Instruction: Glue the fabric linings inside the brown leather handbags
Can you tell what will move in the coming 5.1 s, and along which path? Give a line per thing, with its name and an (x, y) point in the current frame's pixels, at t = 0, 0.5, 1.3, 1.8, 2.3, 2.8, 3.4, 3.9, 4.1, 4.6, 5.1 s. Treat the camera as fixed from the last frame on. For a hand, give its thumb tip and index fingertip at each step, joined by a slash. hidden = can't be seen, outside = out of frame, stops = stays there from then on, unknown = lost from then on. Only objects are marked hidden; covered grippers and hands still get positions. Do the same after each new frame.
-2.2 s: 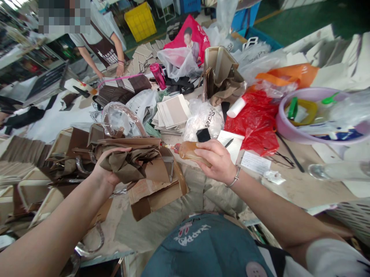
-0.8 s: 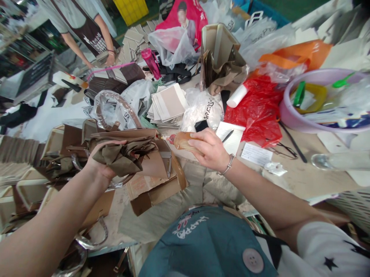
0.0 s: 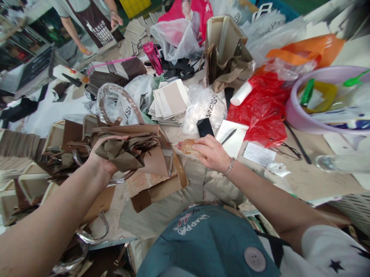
brown leather handbag with fabric lining: (133, 148) (132, 148) (134, 148) (133, 147) (133, 147) (132, 148) (132, 153) (131, 156) (129, 159) (125, 167) (125, 174)
amber glue squeeze bottle: (190, 147) (190, 149) (190, 151) (189, 145) (189, 146) (188, 146) (191, 155) (191, 160) (191, 160) (189, 165) (188, 170)
left hand: (128, 140)/(134, 137) (129, 140)/(135, 135) (130, 137)/(136, 132) (129, 138)/(132, 133) (129, 137)/(134, 133) (130, 138)/(135, 136) (132, 144)/(137, 142) (129, 147)/(135, 145) (127, 150)/(133, 147) (124, 157)/(130, 154) (122, 162)/(127, 160)
right hand: (195, 153)/(191, 151) (196, 154)/(191, 152) (195, 154)/(191, 152) (196, 152)/(192, 151) (195, 154)/(191, 152) (195, 152)/(190, 150) (193, 155)/(193, 153) (191, 159)/(192, 157) (191, 158)/(193, 154) (189, 166)/(190, 163) (189, 168)/(191, 165)

